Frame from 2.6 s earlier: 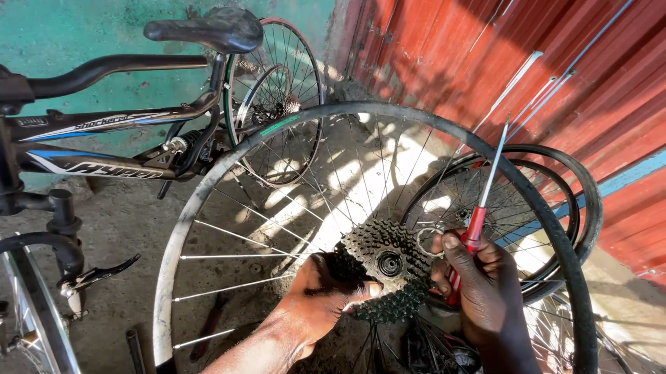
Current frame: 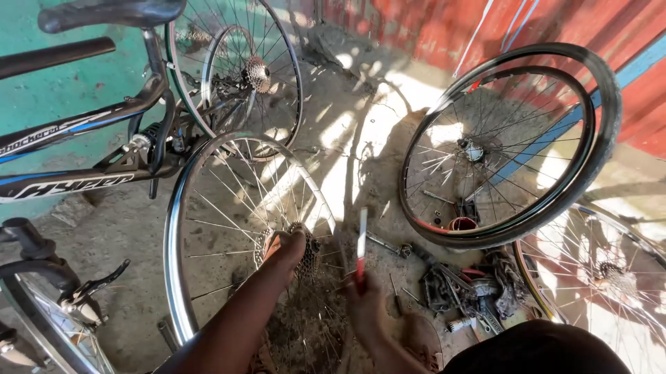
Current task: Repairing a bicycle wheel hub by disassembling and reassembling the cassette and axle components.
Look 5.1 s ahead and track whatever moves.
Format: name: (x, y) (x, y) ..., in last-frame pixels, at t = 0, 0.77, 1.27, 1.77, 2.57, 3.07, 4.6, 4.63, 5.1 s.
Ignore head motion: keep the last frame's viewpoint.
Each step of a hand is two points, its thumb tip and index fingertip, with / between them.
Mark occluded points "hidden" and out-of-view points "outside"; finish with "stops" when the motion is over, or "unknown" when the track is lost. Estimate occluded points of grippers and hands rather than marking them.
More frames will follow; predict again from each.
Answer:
bicycle wheel with blue rim tape and cassette: (279, 249) (309, 241) (300, 235) (306, 239) (305, 236) (311, 235) (311, 228) stops
red-handled screwdriver: (361, 260) (351, 281) (351, 277) (350, 276) (349, 271) (351, 273) (357, 271) (357, 271) (354, 283)
left hand: (299, 225)/(273, 231) (260, 172)/(200, 158) (247, 185)/(250, 175) (273, 181)/(270, 185) (247, 175)/(266, 181) (263, 184)/(266, 184) (292, 194)/(283, 176) (291, 193)/(283, 175) (299, 193)/(296, 175)
right hand: (348, 281)/(346, 277) (337, 295)/(332, 299) (357, 315)/(367, 280) (367, 291)/(358, 288) (361, 286)/(353, 297) (360, 285)/(354, 313) (363, 287)/(348, 275) (365, 286)/(345, 273) (365, 288)/(355, 306)

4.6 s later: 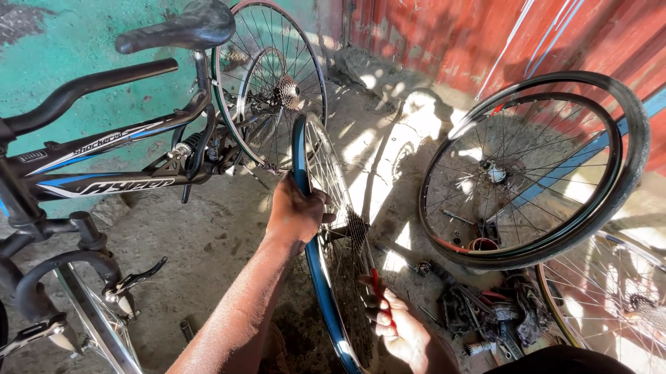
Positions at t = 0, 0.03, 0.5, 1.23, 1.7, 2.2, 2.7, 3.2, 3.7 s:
bicycle wheel with blue rim tape and cassette: (335, 233) (336, 233) (336, 232) (333, 229) (360, 220) (350, 205) (340, 246) (343, 250) (343, 244)
red-handled screwdriver: (375, 278) (375, 279) (371, 291) (393, 313) hidden hidden hidden hidden hidden
left hand: (321, 199)/(314, 181) (321, 198)/(313, 181) (327, 198)/(325, 182) (322, 188)/(312, 184) (351, 166)/(333, 153) (271, 224)/(265, 221) (254, 282)/(253, 291) (234, 283)/(221, 288) (250, 264)/(263, 273)
right hand: (381, 295)/(366, 283) (383, 293)/(364, 280) (382, 296)/(371, 314) (388, 345)/(387, 341) (395, 241)/(400, 249) (467, 175)/(463, 183) (432, 233)/(428, 239) (411, 247)/(429, 237) (424, 248)/(428, 263)

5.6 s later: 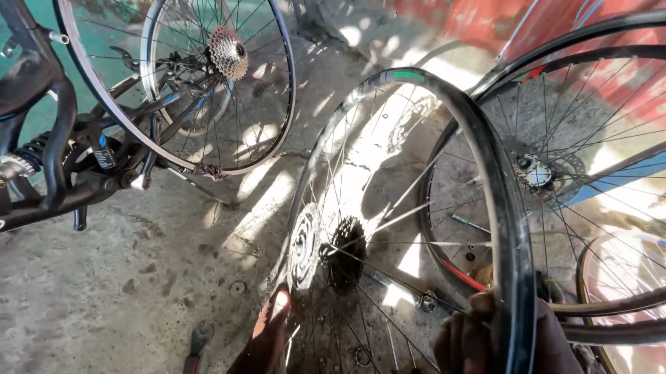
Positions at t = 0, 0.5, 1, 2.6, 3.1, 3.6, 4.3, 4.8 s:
bicycle wheel with blue rim tape and cassette: (338, 251) (303, 253) (260, 279) (244, 278) (272, 268) (294, 260) (311, 305) (318, 316)

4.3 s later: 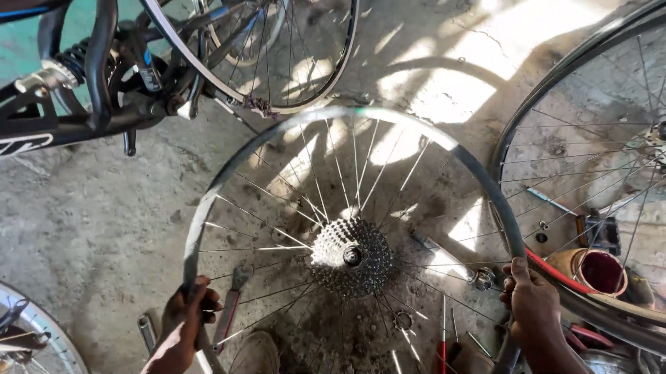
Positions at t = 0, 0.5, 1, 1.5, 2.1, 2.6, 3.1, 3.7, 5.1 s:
bicycle wheel with blue rim tape and cassette: (350, 258) (354, 270) (358, 269) (358, 273) (366, 286) (371, 288) stops
left hand: (204, 281)/(210, 285) (233, 289)/(233, 302) (325, 281)/(319, 254) (352, 261)/(331, 246) (368, 304)/(336, 261) (374, 307)/(338, 262) (376, 309)/(337, 262) (267, 256)/(236, 237) (371, 275)/(357, 251)
right hand: (519, 259)/(503, 270) (496, 277)/(491, 295) (435, 285)/(438, 269) (383, 269)/(386, 261) (382, 308)/(400, 292) (382, 317)/(401, 299) (382, 312)/(406, 301) (380, 323)/(407, 305) (377, 323)/(400, 299)

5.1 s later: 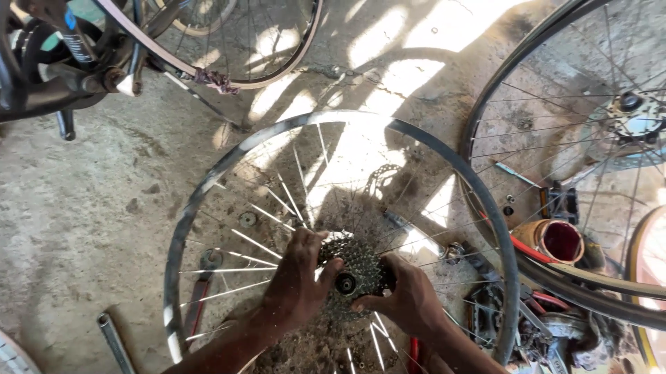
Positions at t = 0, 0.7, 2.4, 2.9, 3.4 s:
bicycle wheel with blue rim tape and cassette: (343, 274) (342, 275) (336, 266) (331, 268) (331, 272)
silver ratchet wrench: (418, 234) (418, 234) (408, 299) (381, 284) (375, 285)
left hand: (343, 258)/(329, 234) (325, 261)/(331, 252) (298, 242)/(325, 236) (297, 236)/(304, 238) (294, 241)/(299, 242)
right hand: (350, 306)/(373, 281) (550, 274)/(538, 278) (411, 343)/(423, 320) (417, 329)/(417, 314) (405, 331)/(409, 314)

